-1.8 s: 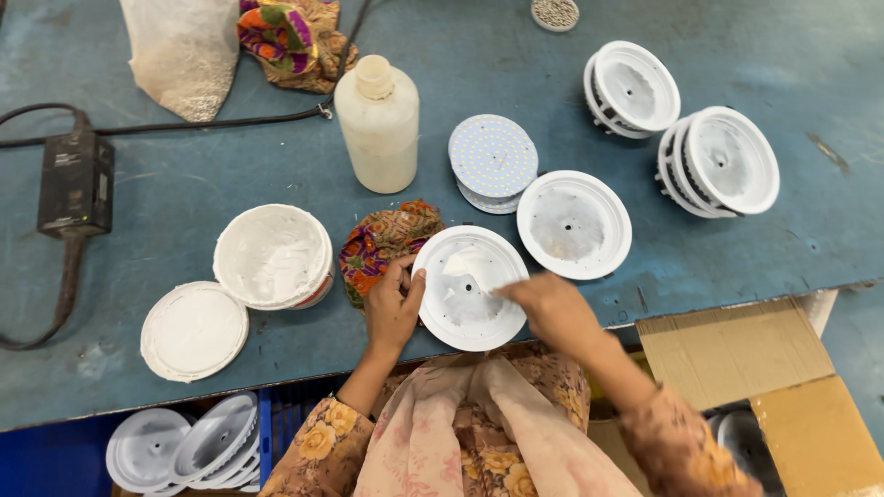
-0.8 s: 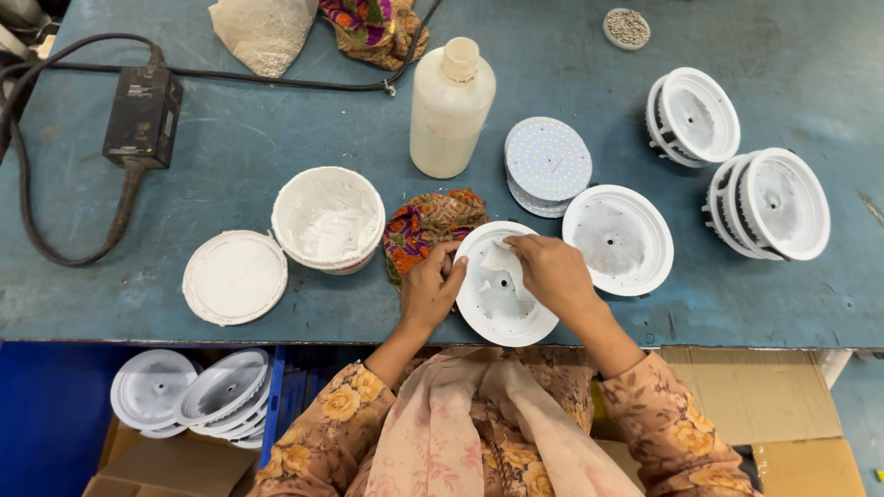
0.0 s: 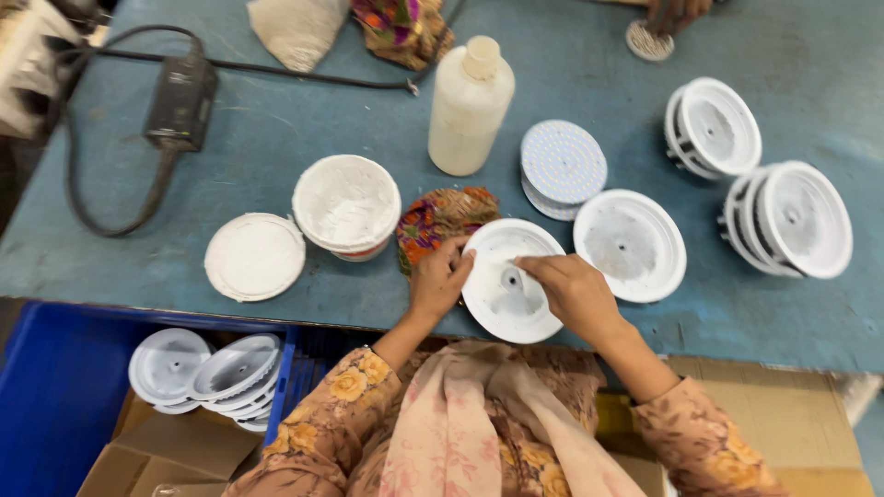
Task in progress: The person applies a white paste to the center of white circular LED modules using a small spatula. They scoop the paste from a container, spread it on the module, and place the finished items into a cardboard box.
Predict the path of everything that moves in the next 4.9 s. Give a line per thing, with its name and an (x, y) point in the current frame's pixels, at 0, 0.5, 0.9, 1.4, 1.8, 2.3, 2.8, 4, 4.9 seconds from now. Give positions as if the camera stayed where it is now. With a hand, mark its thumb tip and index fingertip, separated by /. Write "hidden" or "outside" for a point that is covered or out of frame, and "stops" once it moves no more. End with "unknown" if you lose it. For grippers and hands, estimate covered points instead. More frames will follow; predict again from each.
small metal spatula: (512, 262) (496, 303) (592, 295) (569, 260) (529, 249) (527, 257) (543, 287) (516, 291) (605, 275)
white round lamp housing: (514, 279) (518, 282) (527, 259) (522, 266) (519, 272) (520, 273) (521, 274) (519, 274) (529, 257)
left hand: (475, 255)/(472, 242) (471, 252)/(467, 240) (480, 256)/(469, 250) (493, 226)/(482, 216) (488, 233)/(482, 224) (491, 234)/(485, 224) (490, 235)/(486, 223) (486, 233)/(481, 221) (571, 205)/(575, 142)
right hand: (543, 284)/(521, 269) (516, 335)/(495, 302) (609, 298)/(605, 284) (580, 272)/(570, 252) (556, 275)/(530, 256) (563, 277)/(536, 259) (561, 315)/(539, 290) (521, 327)/(510, 295) (631, 289)/(625, 277)

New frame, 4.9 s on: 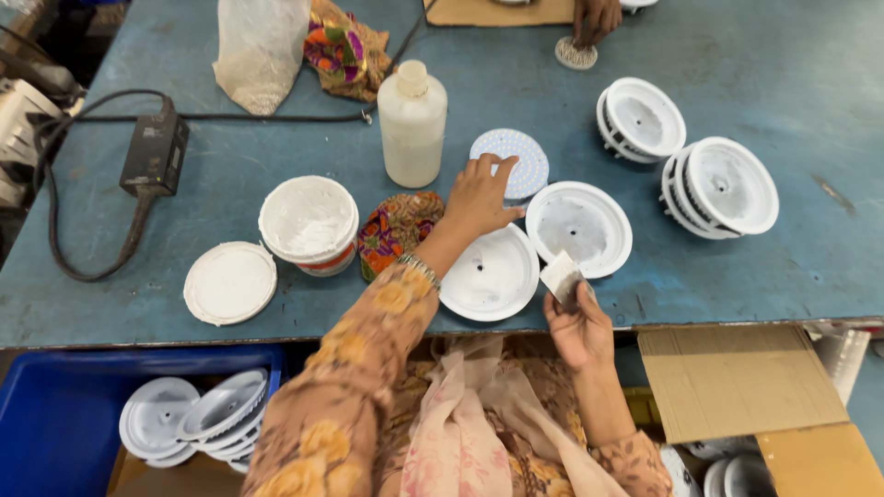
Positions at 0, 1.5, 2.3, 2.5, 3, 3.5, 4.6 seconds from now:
small metal spatula: (562, 277) (422, 335) (371, 266) (361, 252) (337, 220) (329, 219) (349, 184)
round flat LED board: (508, 163) (384, 273) (313, 317) (316, 304) (303, 315) (301, 323) (287, 309)
left hand: (520, 216)/(514, 159) (372, 317)/(360, 211) (261, 327)/(315, 284) (263, 316)/(321, 274) (242, 345)/(305, 278) (231, 353)/(307, 277) (204, 317)/(284, 252)
right hand: (588, 288)/(581, 277) (469, 357)/(445, 344) (337, 225)/(321, 237) (349, 230)/(343, 244) (344, 213)/(329, 213) (347, 210)/(333, 207) (373, 175)/(361, 168)

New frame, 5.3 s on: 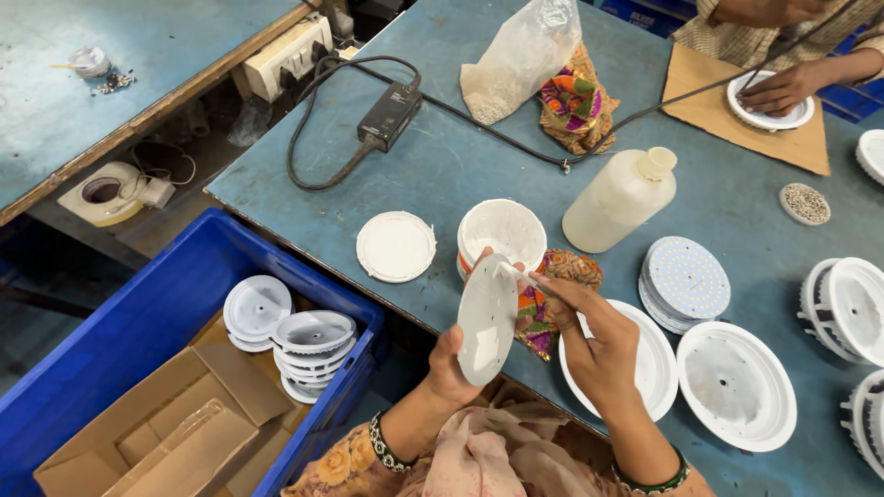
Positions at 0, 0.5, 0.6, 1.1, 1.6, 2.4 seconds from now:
small metal spatula: (519, 275) (526, 283) (524, 289) (530, 282) (516, 316) (561, 276)
round flat LED board: (488, 319) (508, 321) (507, 318) (507, 314) (493, 288) (524, 295)
left hand: (450, 328)/(488, 250) (487, 341)/(506, 251) (486, 335)/(506, 249) (472, 305)/(515, 252) (463, 279)/(494, 235) (508, 266)/(540, 263)
right hand: (549, 303)/(543, 278) (550, 313)/(545, 290) (543, 326)/(538, 302) (562, 312)/(557, 291) (544, 349)/(537, 330) (605, 300)/(604, 287)

